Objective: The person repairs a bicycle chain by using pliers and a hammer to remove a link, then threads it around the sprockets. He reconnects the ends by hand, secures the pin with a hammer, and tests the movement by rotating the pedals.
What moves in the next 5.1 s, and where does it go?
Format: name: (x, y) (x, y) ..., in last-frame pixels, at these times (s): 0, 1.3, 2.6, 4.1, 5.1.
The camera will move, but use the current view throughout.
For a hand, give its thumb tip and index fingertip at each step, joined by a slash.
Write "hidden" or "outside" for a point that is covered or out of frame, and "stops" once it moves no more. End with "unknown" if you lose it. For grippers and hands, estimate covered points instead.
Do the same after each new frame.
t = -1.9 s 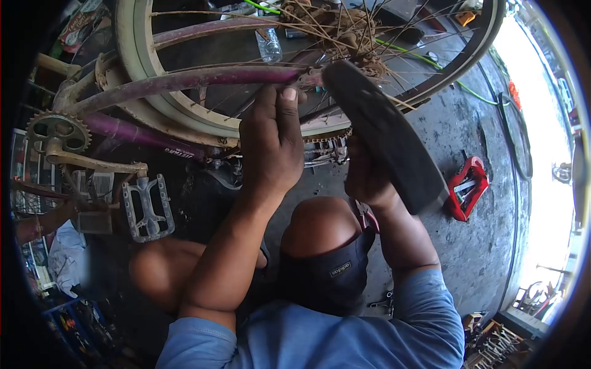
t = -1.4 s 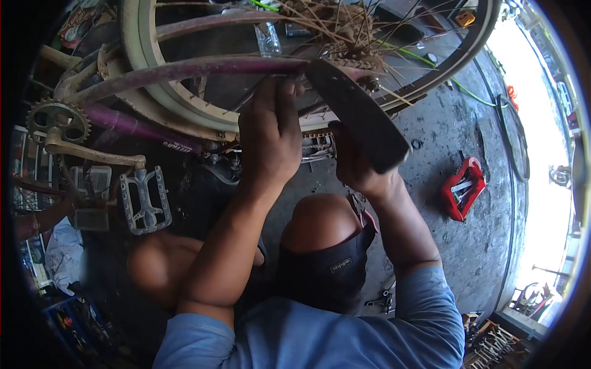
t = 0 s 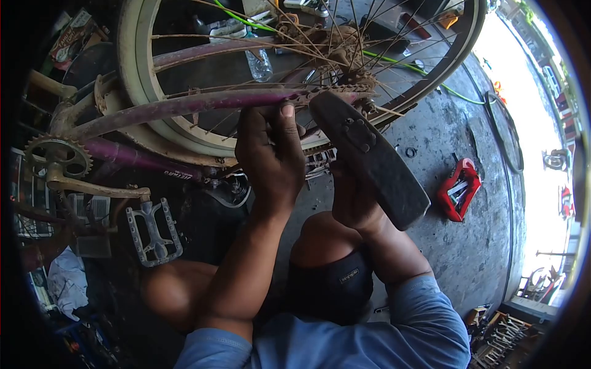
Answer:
steel-headed hammer: (368, 159) (351, 142) (453, 132) (421, 127) (373, 163)
rusty bicycle chain: (309, 94) (324, 86) (346, 109) (377, 113) (372, 108)
left hand: (287, 109)/(285, 113) (286, 111)/(287, 115) (328, 146)/(324, 140) (368, 121)/(364, 112) (360, 116)/(356, 114)
right hand: (327, 173)/(329, 132) (328, 163)/(322, 126) (407, 148)/(422, 118) (382, 126)/(387, 108) (362, 159)/(378, 143)

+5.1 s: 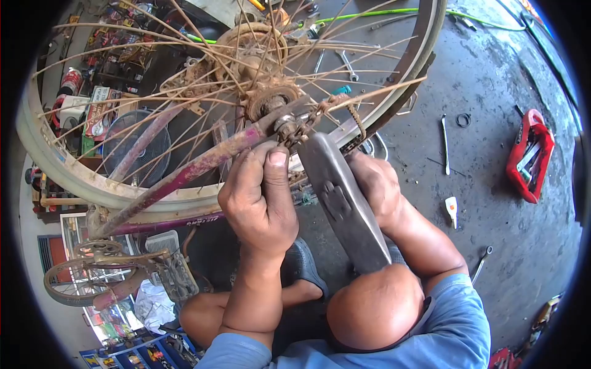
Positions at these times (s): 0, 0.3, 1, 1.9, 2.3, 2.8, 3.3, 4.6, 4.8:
steel-headed hammer: (344, 201) (350, 218) (344, 199) (346, 206) (364, 237) (331, 188) (388, 195) (366, 250) (360, 245)
rusty bicycle chain: (305, 125) (306, 124) (301, 124) (297, 119) (297, 118) (293, 115) (300, 117) (297, 108) (269, 100)
left hand: (277, 154)/(280, 148) (276, 152)/(279, 146) (274, 148)/(277, 142) (267, 144)/(272, 136) (268, 143)/(272, 136) (265, 138)/(266, 129) (280, 143)/(274, 136) (257, 138)/(261, 133) (219, 128)/(226, 118)
right hand: (330, 196)/(342, 170) (328, 202)/(341, 180) (328, 195)/(337, 170) (323, 191)/(335, 168) (328, 194)/(333, 174) (322, 187)/(329, 166) (348, 173)/(365, 150) (376, 246)/(372, 239) (373, 197)/(373, 189)

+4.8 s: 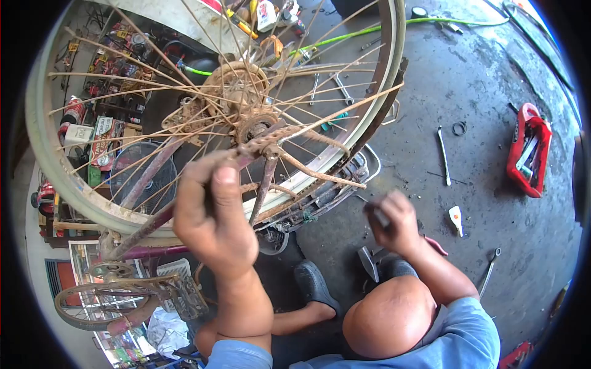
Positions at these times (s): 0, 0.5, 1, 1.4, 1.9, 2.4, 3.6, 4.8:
rusty bicycle chain: (263, 141) (54, 144) (100, 208) (126, 214) (107, 225) (91, 240) (120, 234) (161, 185)
right hand: (373, 216)/(372, 209) (203, 103)/(217, 76) (253, 81)/(252, 69) (259, 102)/(251, 84) (198, 113)/(190, 99) (127, 158)/(128, 138) (158, 195)/(139, 186) (258, 113)/(235, 96)

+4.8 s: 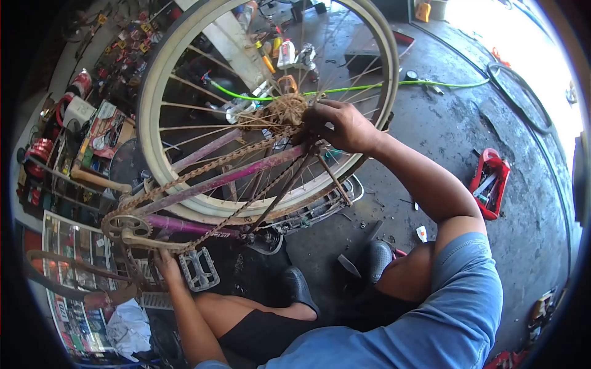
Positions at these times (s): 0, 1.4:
rusty bicycle chain: (212, 166) (192, 185)
left hand: (163, 243)/(164, 237) (104, 241)/(105, 235)
right hand: (318, 131)/(309, 118) (302, 146)/(292, 121)

